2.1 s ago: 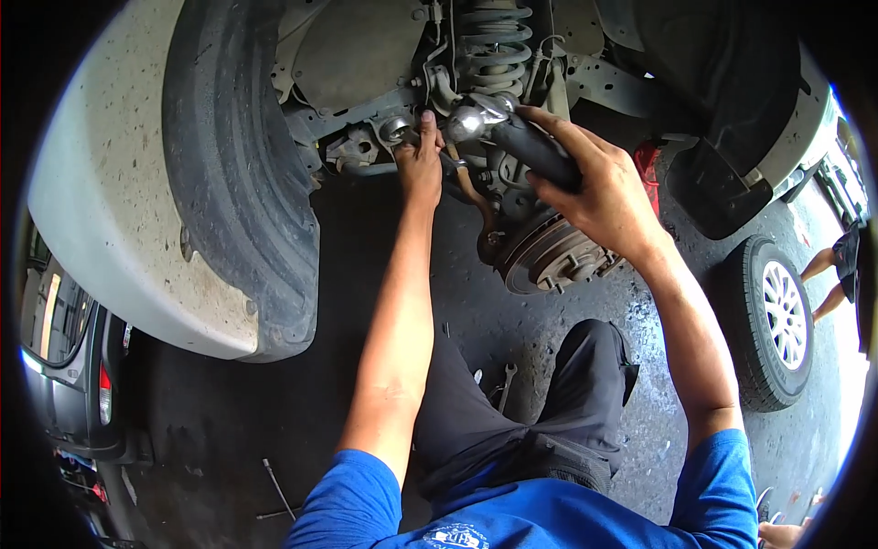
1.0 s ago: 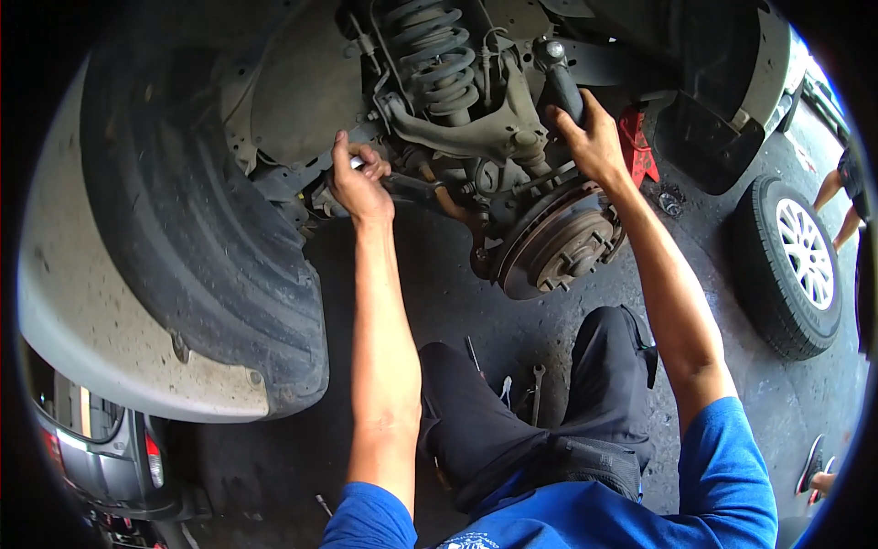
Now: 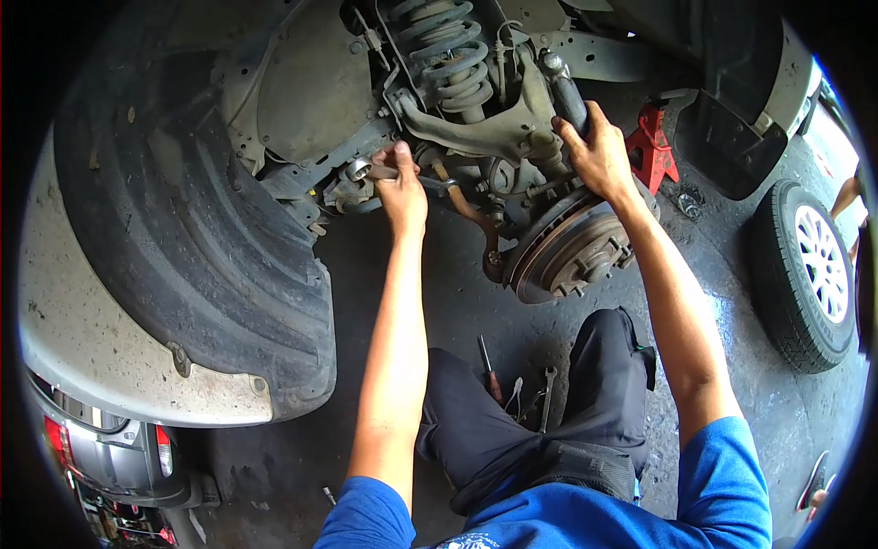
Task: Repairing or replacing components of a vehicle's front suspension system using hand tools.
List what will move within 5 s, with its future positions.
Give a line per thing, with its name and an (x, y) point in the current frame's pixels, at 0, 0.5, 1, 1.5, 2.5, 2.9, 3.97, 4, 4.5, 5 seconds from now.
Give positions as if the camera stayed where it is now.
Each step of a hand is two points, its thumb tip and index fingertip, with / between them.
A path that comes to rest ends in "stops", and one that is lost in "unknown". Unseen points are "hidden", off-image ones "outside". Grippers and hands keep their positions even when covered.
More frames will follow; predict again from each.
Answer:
ball-peen hammer with black handle: (567, 96) (562, 102) (558, 103) (434, 251) (370, 271) (384, 245) (426, 183) (436, 181) (397, 242) (361, 300)
large silver combination wrench: (401, 176) (421, 182) (416, 172) (466, 162) (472, 162) (465, 162) (445, 160) (453, 156) (454, 171) (389, 189)
left hand: (403, 143)/(406, 150) (463, 173)/(459, 165) (459, 166)/(468, 176) (503, 159)/(504, 161) (475, 165)/(473, 170) (472, 170)/(469, 176) (470, 159)/(470, 169) (477, 164)/(476, 179) (470, 163)/(466, 170) (422, 179)/(425, 189)
right hand: (559, 121)/(579, 115) (555, 129)/(577, 127) (553, 129)/(574, 119) (508, 254)/(441, 254) (407, 286)/(375, 280) (426, 269)/(420, 262) (428, 282)/(418, 255) (443, 260)/(435, 239) (436, 266)/(426, 253) (429, 291)/(372, 305)

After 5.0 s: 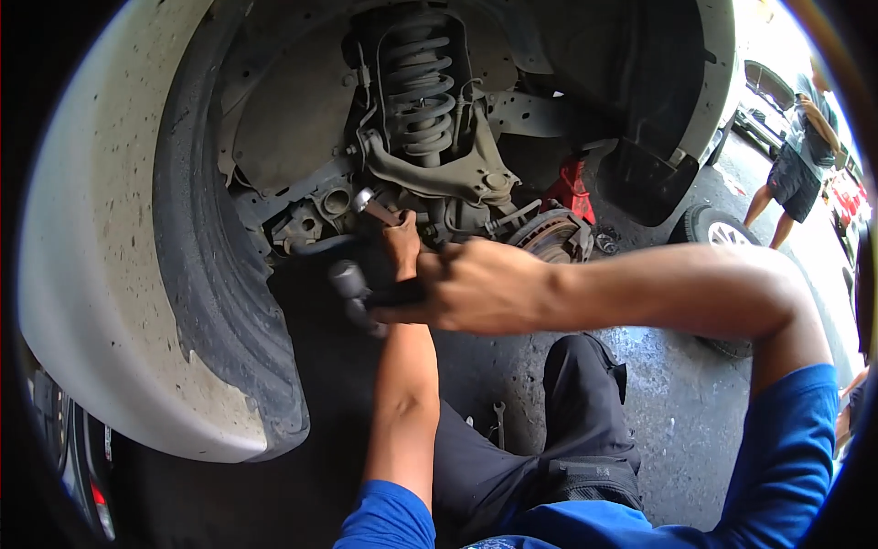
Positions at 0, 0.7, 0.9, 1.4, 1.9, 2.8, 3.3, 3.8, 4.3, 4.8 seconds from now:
ball-peen hammer with black handle: (388, 295) (544, 269) (533, 265) (396, 254) (375, 312) (374, 296) (352, 329) (436, 204) (557, 183) (581, 157)
large silver combination wrench: (387, 215) (404, 196) (412, 208) (401, 205) (416, 209) (414, 210) (416, 210) (415, 199) (417, 218) (378, 205)
left hand: (419, 209)/(419, 220) (445, 201)/(453, 217) (445, 202)/(452, 219) (447, 207)/(450, 222) (442, 202)/(449, 217) (438, 206)/(445, 218) (440, 203)/(443, 214) (474, 208)/(465, 212) (443, 186)/(440, 197) (392, 180)/(401, 202)
right hand: (456, 288)/(398, 301) (584, 302)/(542, 277) (571, 296)/(529, 271) (456, 257)/(424, 258) (427, 315)/(395, 317) (431, 312)/(399, 310) (410, 329)/(388, 329) (455, 264)/(450, 258) (580, 216)/(567, 174) (576, 176)/(590, 150)

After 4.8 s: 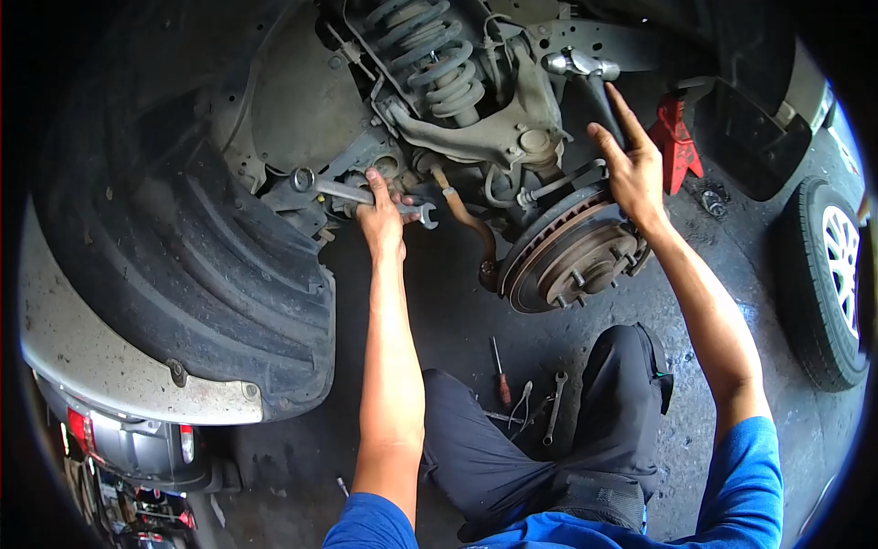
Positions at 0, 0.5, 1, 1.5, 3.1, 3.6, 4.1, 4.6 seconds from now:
ball-peen hammer with black handle: (598, 99) (600, 100) (609, 94) (630, 90) (628, 106) (619, 88) (623, 90) (691, 168)
large silver combination wrench: (364, 196) (403, 257) (422, 299) (433, 271) (434, 330) (450, 243) (446, 215) (460, 229)
left hand: (369, 169)/(394, 184) (416, 246)/(419, 251) (428, 287)/(436, 291) (408, 272)/(437, 253) (434, 298)/(440, 301) (460, 225)/(459, 230) (455, 205)/(458, 206) (438, 189)/(470, 187)
right hand: (592, 128)/(610, 88) (594, 128)/(610, 91) (609, 125)/(622, 95) (643, 119)/(641, 100) (619, 120)/(616, 99) (619, 117)/(636, 91) (621, 121)/(638, 95) (666, 192)/(691, 171)

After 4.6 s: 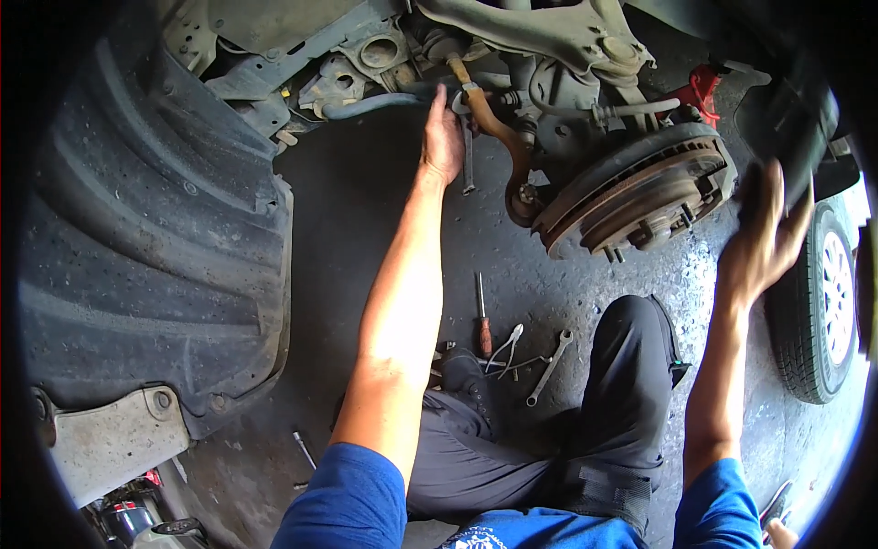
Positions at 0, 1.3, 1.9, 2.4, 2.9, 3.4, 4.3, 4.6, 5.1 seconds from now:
ball-peen hammer with black handle: (796, 158) (489, 240) (487, 216) (489, 231) (507, 237) (478, 228) (490, 246) (487, 204) (508, 205)
large silver combination wrench: (466, 143) (479, 148) (479, 147) (471, 140) (481, 132) (467, 139) (468, 143) (478, 141) (477, 130)
left hand: (446, 88)/(487, 93) (480, 85)/(484, 96) (486, 83)/(494, 97) (482, 85)/(491, 95) (505, 89)/(506, 98) (480, 88)/(490, 100) (480, 87)/(487, 97) (490, 84)/(496, 95) (466, 73)/(501, 91)
right hand: (773, 170)/(786, 158) (482, 254)/(492, 240) (485, 236)/(497, 222) (482, 236)/(494, 217) (507, 250)/(519, 239) (474, 244)/(484, 226) (489, 257)/(500, 245) (486, 230)/(499, 213) (506, 228)/(521, 205)

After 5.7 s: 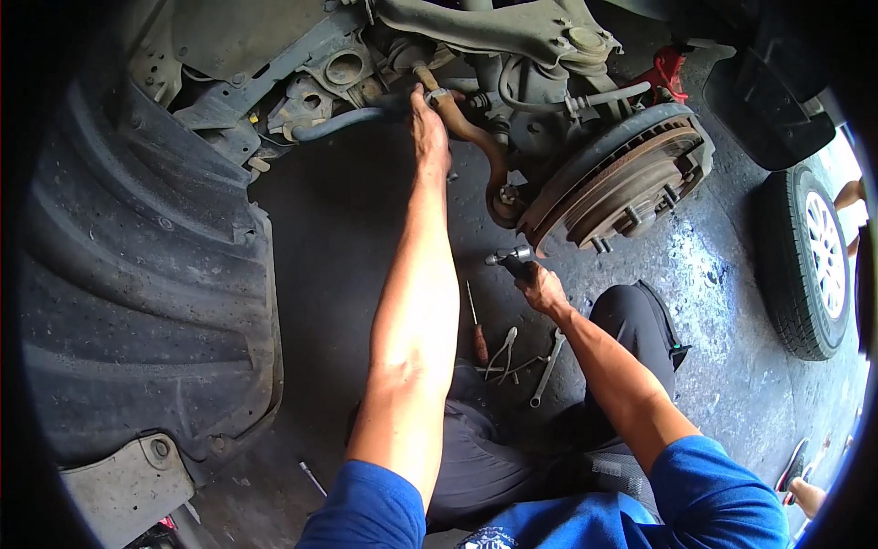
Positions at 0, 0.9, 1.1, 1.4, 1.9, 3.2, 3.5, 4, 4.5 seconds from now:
ball-peen hammer with black handle: (519, 268) (371, 83) (399, 38) (389, 49) (370, 64) (346, 64) (345, 60) (446, 212) (473, 224)
left hand: (412, 87)/(454, 93) (438, 133)/(432, 132) (463, 119)/(454, 120) (461, 120)/(453, 116) (452, 126)/(444, 125) (455, 124)/(445, 123) (450, 128)/(439, 129) (444, 127)/(441, 126) (449, 75)/(457, 89)
right hand: (518, 282)/(527, 267) (452, 125)/(456, 100) (450, 41)/(439, 35) (441, 47)/(433, 45) (418, 77)/(414, 70) (396, 83)/(394, 68) (380, 79)/(383, 64) (483, 257)/(480, 176) (471, 238)/(473, 246)

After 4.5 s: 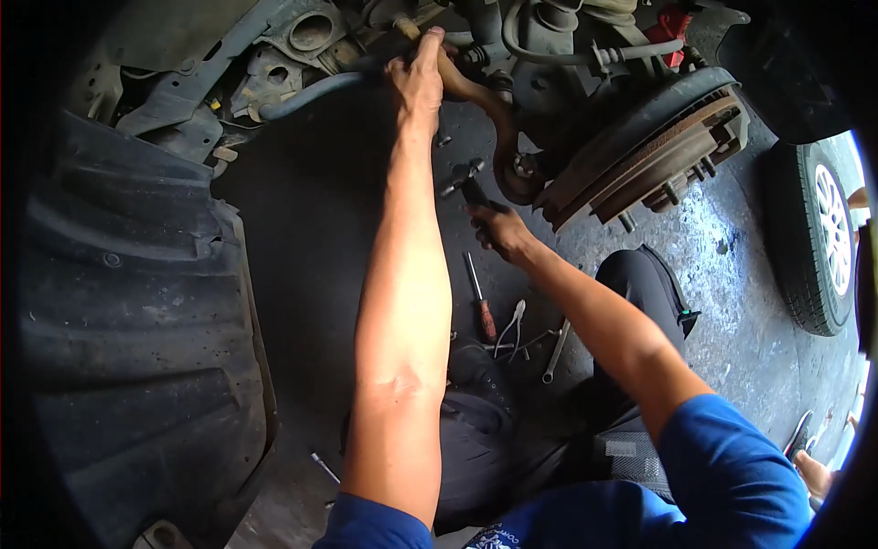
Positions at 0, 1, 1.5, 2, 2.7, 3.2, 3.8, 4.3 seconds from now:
ball-peen hammer with black handle: (473, 194) (498, 188) (499, 182) (499, 176) hidden hidden (470, 163) (442, 171)
large silver combination wrench: (435, 110) (440, 95) (442, 105) (443, 105) (439, 108) (470, 102) (454, 105) hidden
left hand: (439, 28)/(448, 44) (418, 27)/(453, 50) (450, 36)/(452, 51) (453, 38)/(456, 56) (447, 33)/(451, 54) (448, 32)/(455, 57) (456, 33)/(461, 54) (442, 35)/(448, 54)
right hand: (472, 209)/(475, 217) (511, 193)/(511, 188) (546, 190)/(525, 191) (482, 177)/(472, 176) (487, 200)/(488, 191) (484, 215)/(489, 198) (468, 182)/(469, 187) (451, 202)/(451, 207)

